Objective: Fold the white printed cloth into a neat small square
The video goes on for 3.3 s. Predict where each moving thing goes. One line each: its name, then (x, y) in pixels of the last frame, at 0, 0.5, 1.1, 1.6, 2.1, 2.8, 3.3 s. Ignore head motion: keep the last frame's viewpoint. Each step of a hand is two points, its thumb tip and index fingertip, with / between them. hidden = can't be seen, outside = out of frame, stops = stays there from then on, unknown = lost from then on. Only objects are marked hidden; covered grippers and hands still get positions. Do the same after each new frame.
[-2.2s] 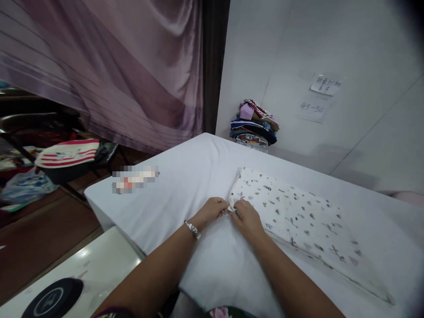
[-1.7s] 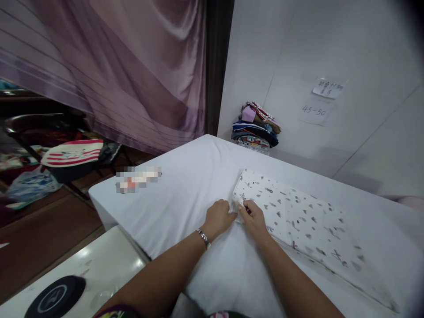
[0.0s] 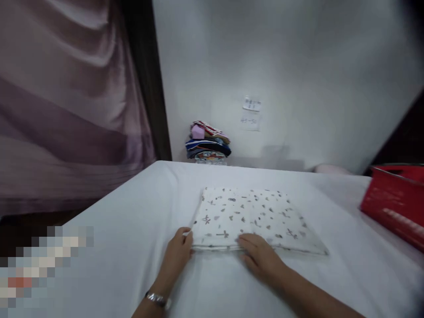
white printed cloth: (252, 219) (247, 218) (246, 218) (261, 228) (268, 223) (246, 236) (239, 242)
left hand: (192, 234)/(193, 234) (194, 232)/(192, 229) (195, 229)/(193, 230) (208, 250)/(204, 236) (206, 257)/(205, 242) (210, 263)/(212, 244) (215, 266)/(217, 246)
right hand: (245, 257)/(236, 243) (341, 248)/(335, 249) (314, 240)/(321, 243) (341, 251)/(343, 250) (234, 216)/(229, 208) (211, 190)/(214, 193) unknown

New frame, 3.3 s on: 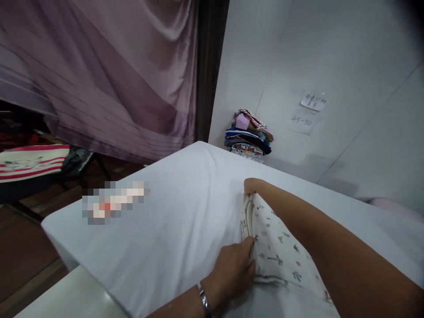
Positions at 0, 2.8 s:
white printed cloth: (282, 252) (268, 247)
left hand: (251, 264)/(255, 244) (243, 255)/(244, 233)

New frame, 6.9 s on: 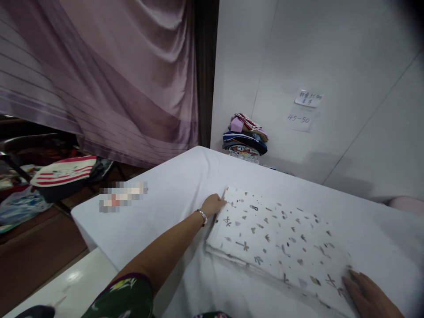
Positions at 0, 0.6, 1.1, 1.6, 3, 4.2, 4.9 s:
white printed cloth: (278, 238) (270, 234) (266, 234) (263, 232) (285, 244) (285, 241) (284, 238)
left hand: (225, 202)/(221, 203) (228, 199)/(223, 201) (228, 197)/(223, 198) (228, 197)/(223, 198) (217, 237)/(220, 236) (212, 249)/(220, 245) (234, 199)/(233, 199)
right hand: (350, 295)/(342, 281) (348, 267)/(350, 254) unknown

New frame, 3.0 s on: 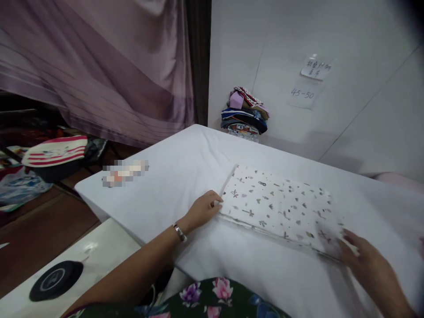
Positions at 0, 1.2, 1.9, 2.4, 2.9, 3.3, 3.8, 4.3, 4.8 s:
white printed cloth: (282, 208) (281, 206) (280, 203) (273, 202) (268, 198) stops
left hand: (220, 205)/(222, 204) (215, 215)/(222, 211) (234, 173)/(233, 174) (243, 163)/(237, 162) (240, 159)/(234, 156) (252, 194)/(254, 186) (248, 217)/(254, 205) (247, 222)/(253, 209) (247, 222)/(253, 209)

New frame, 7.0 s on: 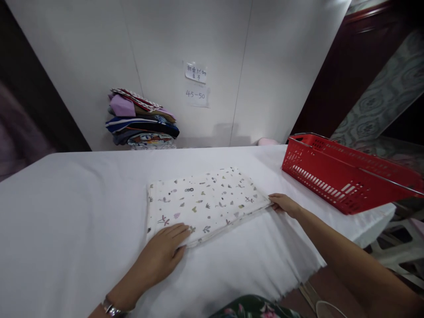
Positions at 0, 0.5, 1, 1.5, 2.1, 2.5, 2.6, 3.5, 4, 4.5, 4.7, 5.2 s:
white printed cloth: (204, 203) (204, 202) (208, 204) (209, 205) (205, 207) (206, 209) (205, 209) (212, 204) (210, 205) (214, 206) (213, 206) (214, 203)
left hand: (184, 247)/(192, 232) (173, 246)/(186, 235) (180, 238)/(185, 234) (179, 237)/(178, 219) (187, 191)/(182, 182) unknown
right hand: (268, 199)/(267, 199) (269, 199)/(266, 198) (263, 197)/(258, 191) (244, 206)/(242, 197) (209, 185)/(210, 177) (216, 178)/(218, 171) (217, 177)/(219, 171) (226, 181)/(225, 175) (211, 185)/(211, 180) (160, 223)/(158, 223) (159, 223)/(159, 226) (155, 226)/(161, 228)

